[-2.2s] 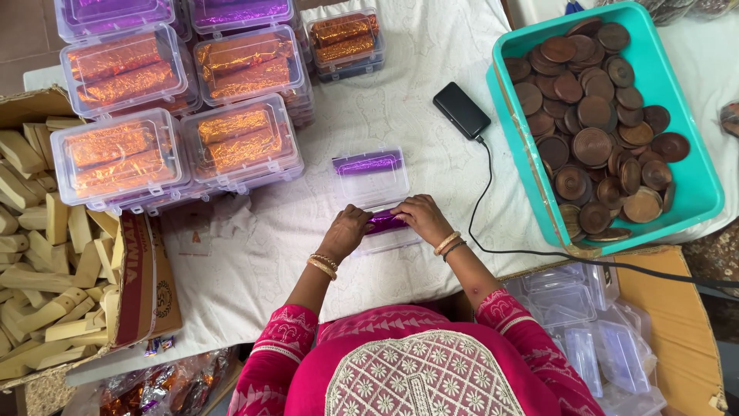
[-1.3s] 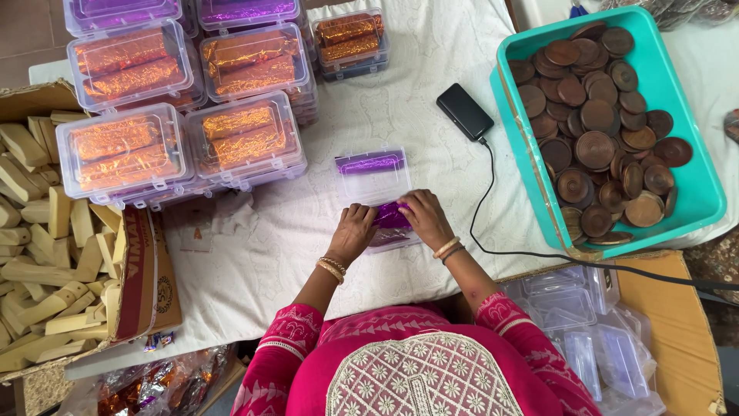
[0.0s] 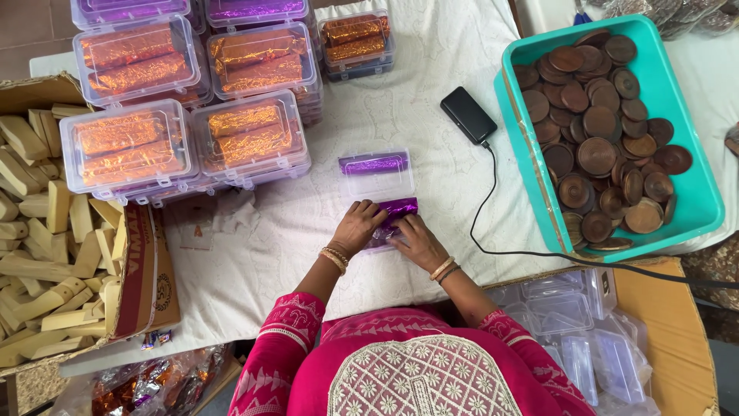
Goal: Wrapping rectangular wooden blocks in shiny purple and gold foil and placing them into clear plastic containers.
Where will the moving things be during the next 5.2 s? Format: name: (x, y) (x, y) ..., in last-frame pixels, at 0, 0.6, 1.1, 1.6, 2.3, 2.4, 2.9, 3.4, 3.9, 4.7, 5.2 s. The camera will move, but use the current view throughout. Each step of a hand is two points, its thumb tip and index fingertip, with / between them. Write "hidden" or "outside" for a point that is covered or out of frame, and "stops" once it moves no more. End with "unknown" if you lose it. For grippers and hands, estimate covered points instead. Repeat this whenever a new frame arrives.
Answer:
purple foil-wrapped block: (390, 213) (386, 231) (386, 234) (385, 233) (384, 229) (385, 229) (384, 229) (386, 234) stops
left hand: (375, 221)/(383, 212) (378, 230)/(384, 223) (379, 241)/(381, 235) (378, 243)/(380, 231) (363, 226)/(365, 216) (367, 231)/(371, 219) (382, 240)/(388, 221) (385, 243)/(382, 222) (385, 240)/(382, 225) (380, 239)/(382, 218) (381, 238)/(379, 219)
right hand: (396, 235)/(396, 225) (403, 240)/(396, 232) (403, 227)/(395, 221) (401, 223)/(397, 216) (401, 221)/(403, 217) (401, 222)/(403, 217) (402, 221)/(403, 214) (409, 220)/(401, 219) (404, 228)/(403, 209) (400, 240)/(404, 218) (403, 241)/(402, 218)

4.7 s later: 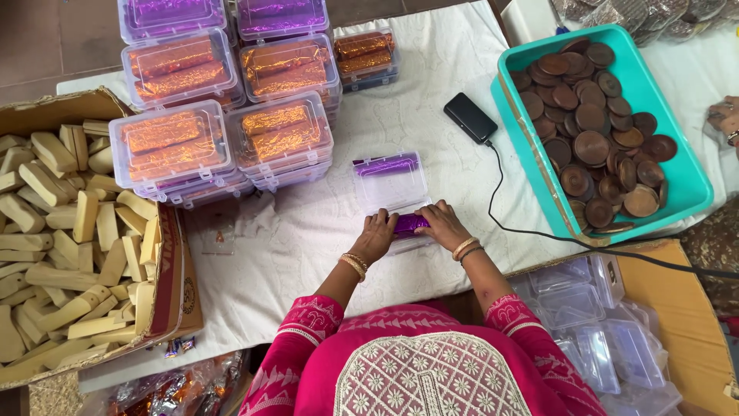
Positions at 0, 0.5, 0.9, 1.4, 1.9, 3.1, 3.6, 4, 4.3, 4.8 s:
purple foil-wrapped block: (406, 224) (408, 220) (409, 214) (408, 212) (408, 207) (411, 192) stops
purple foil-wrapped block: (386, 165) (386, 165) (386, 165) (386, 165) (386, 165) (390, 165) (347, 205) (334, 233) (352, 245) (404, 221)
clear plastic hinged container: (401, 224) (401, 224) (401, 224) (401, 224) (401, 224) (409, 223) (406, 215) (405, 210) stops
left hand: (395, 234)/(396, 214) (396, 233)/(393, 216) (391, 230)/(390, 221) (389, 230)/(388, 214) (393, 229)/(389, 209) (373, 184)/(369, 163) (344, 228)/(330, 210) (332, 253)/(315, 240) (345, 263)/(329, 245) (391, 238)/(382, 215)
right hand: (415, 234)/(417, 214) (418, 235)/(415, 214) (417, 229)/(417, 212) (422, 231)/(417, 209) (420, 227)/(421, 205) (436, 232)/(440, 219) (436, 224)/(438, 214) (433, 218)/(437, 210) (440, 223)/(444, 214) (436, 223)/(434, 213)

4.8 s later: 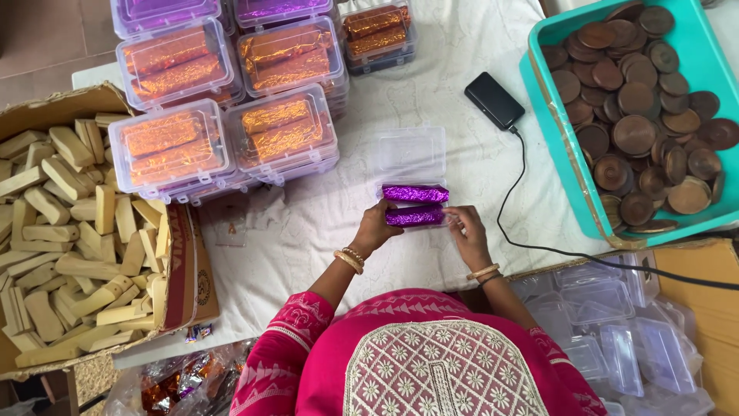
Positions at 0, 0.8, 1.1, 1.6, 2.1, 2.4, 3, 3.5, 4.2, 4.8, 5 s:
left hand: (402, 232)/(394, 208) (397, 223)/(391, 206) (396, 224)/(392, 215) (393, 204)/(401, 189) (400, 195)/(396, 186) (400, 194)/(396, 183) (400, 199)/(396, 189) (399, 191)/(397, 185) (401, 198)/(397, 186) (401, 194)/(392, 185) (400, 194)/(391, 185)
right hand: (449, 219)/(447, 208) (429, 225)/(427, 214) (431, 223)/(429, 214) (432, 202)/(431, 186) (430, 196)/(428, 182) (431, 194)/(428, 180) (430, 199)/(428, 183) (428, 194)/(426, 180) (427, 200)/(425, 186) (428, 194)/(431, 187) (434, 195)/(433, 188)

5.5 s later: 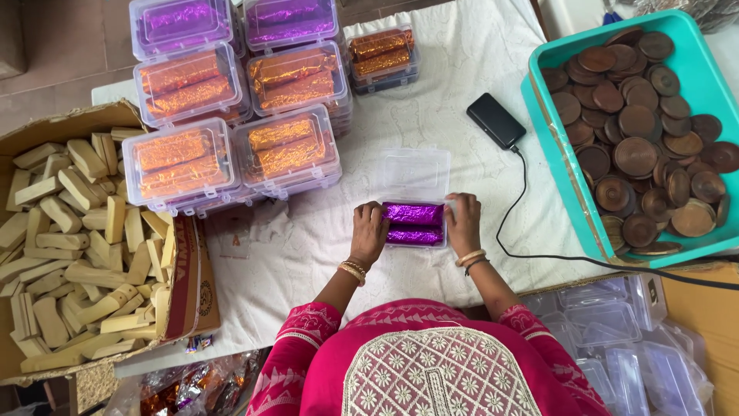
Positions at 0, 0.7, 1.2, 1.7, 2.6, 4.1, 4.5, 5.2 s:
purple foil-wrapped block: (412, 214) (412, 214) (411, 221) (396, 232) (356, 239) (221, 225) stops
purple foil-wrapped block: (413, 236) (413, 236) (410, 239) (394, 253) (353, 266) (220, 249) stops
clear plastic hinged container: (413, 222) (410, 225) (410, 228) (395, 243) (354, 252) (223, 234) stops
small white rag: (270, 220) (270, 220) (270, 220) (270, 220) (270, 220) hidden (282, 207) (357, 251)
left hand: (386, 219)/(384, 207) (360, 221)/(370, 213) (384, 237)/(376, 220) (371, 251)/(361, 231) (338, 261)/(329, 242) (276, 223)/(272, 201) (288, 216)/(294, 202) (313, 245)/(307, 236)
right hand: (444, 208)/(444, 198) (451, 217)/(449, 212) (434, 242)/(444, 221) (418, 263)/(435, 224) (385, 269)/(386, 241) (395, 261)/(389, 244) (396, 262)/(391, 245) (405, 252)/(395, 243)

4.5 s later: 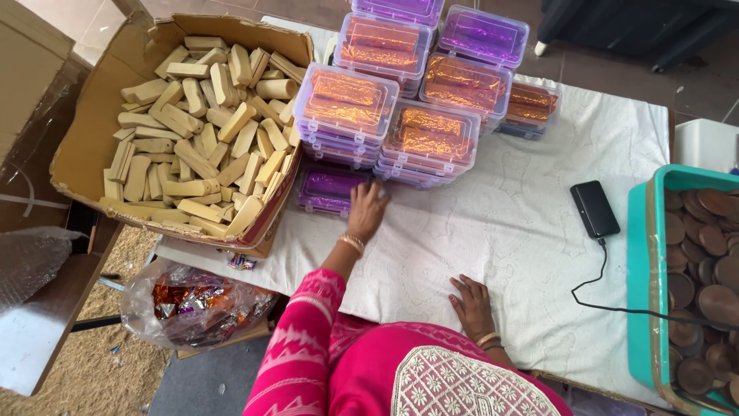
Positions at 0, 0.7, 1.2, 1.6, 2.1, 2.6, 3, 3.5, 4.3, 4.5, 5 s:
small white rag: (381, 193) (427, 266) (457, 280) (455, 280) (451, 280) (444, 281) (439, 281) (459, 278) stops
pale wooden block: (191, 186) (191, 186) (191, 186) (191, 186) (191, 186) (191, 186) (191, 186) (191, 186) (205, 190) (210, 192) (238, 192)
left hand: (377, 204)/(388, 195) (390, 239)/(389, 229) (352, 217)/(358, 192) (355, 216)/(356, 194) (348, 213)/(350, 194) (394, 257)/(395, 235) (436, 290)/(440, 281) (258, 177)/(259, 168) (218, 192)/(217, 182) (221, 200)/(219, 184) (250, 206)/(239, 188)
right hand: (451, 296)/(453, 278) (460, 291)/(454, 278) (481, 307)/(487, 291) (481, 307)/(486, 290) (481, 308)/(487, 291) (461, 299)/(464, 294) (442, 278)/(435, 267) (482, 298)/(469, 286) (472, 302)/(469, 286) (470, 300)/(469, 285) (466, 298)/(470, 284)

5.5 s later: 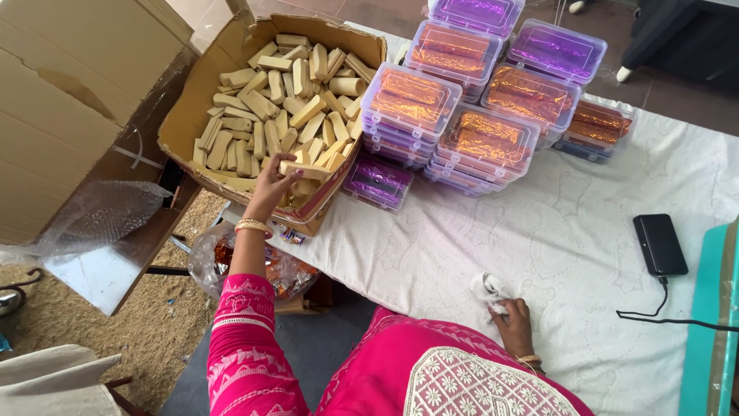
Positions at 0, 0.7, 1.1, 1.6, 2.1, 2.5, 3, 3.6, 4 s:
small white rag: (490, 291) (482, 289) (503, 307) (557, 323) (554, 305) (536, 318) (512, 328) (523, 320) (516, 315)
pale wooden block: (305, 171) (438, 281) (490, 300) (521, 302) (556, 299) (539, 295) (530, 254) (523, 260) (523, 260)
left hand: (302, 175)/(298, 162) (433, 278)/(428, 266) (497, 310)/(492, 300) (516, 306)/(513, 292) (554, 319)/(543, 297) (538, 317)/(534, 292) (520, 269)/(522, 251) (441, 253)/(441, 245) (307, 195)/(296, 185)
right hand: (490, 309)/(498, 303) (482, 296)/(491, 283) (494, 319)/(503, 300) (556, 325)/(545, 313) (585, 307)/(550, 281) (545, 305)/(523, 294) (514, 322)/(507, 320) (518, 310)/(519, 311) (511, 304)/(512, 302)

